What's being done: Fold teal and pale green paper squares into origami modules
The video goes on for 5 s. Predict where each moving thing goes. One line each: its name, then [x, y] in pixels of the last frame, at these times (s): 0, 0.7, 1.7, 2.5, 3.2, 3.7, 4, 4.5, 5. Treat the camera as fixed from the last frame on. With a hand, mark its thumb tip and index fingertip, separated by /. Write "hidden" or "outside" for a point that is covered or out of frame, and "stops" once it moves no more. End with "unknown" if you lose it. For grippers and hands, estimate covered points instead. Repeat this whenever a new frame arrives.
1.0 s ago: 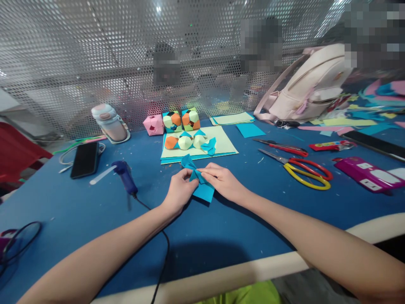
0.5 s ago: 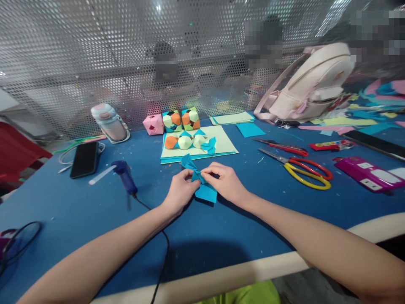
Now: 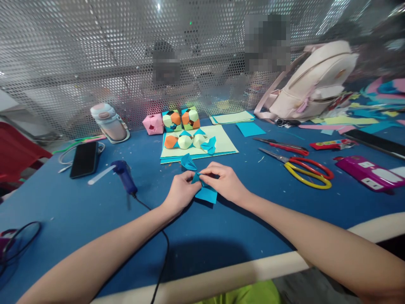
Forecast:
teal origami paper: [204, 189] [206, 187] [205, 182] [208, 182] [211, 183] [208, 176] [207, 176] [201, 164] [207, 173]
left hand: [202, 183]/[202, 183] [204, 176]/[204, 183] [203, 175]/[202, 172] [203, 174]/[204, 171] [203, 176]/[205, 176] [199, 171]/[198, 175] [198, 173]/[195, 175] [193, 170]/[188, 171] [214, 181]/[209, 169]
right hand: [202, 177]/[198, 177] [204, 174]/[202, 177] [204, 174]/[199, 178] [207, 175]/[204, 179] [210, 178]/[206, 181] unknown

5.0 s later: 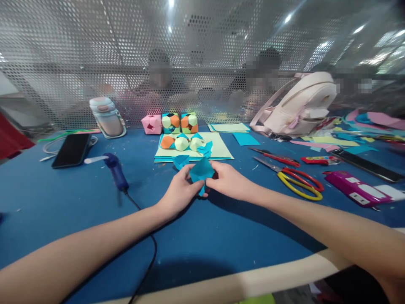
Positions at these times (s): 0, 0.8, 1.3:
teal origami paper: [202, 172] [206, 190] [208, 192]
left hand: [209, 180]/[204, 168] [215, 189]/[213, 191] [213, 181]/[216, 186]
right hand: [207, 181]/[201, 177] [212, 179]/[209, 181] [213, 184]/[205, 184]

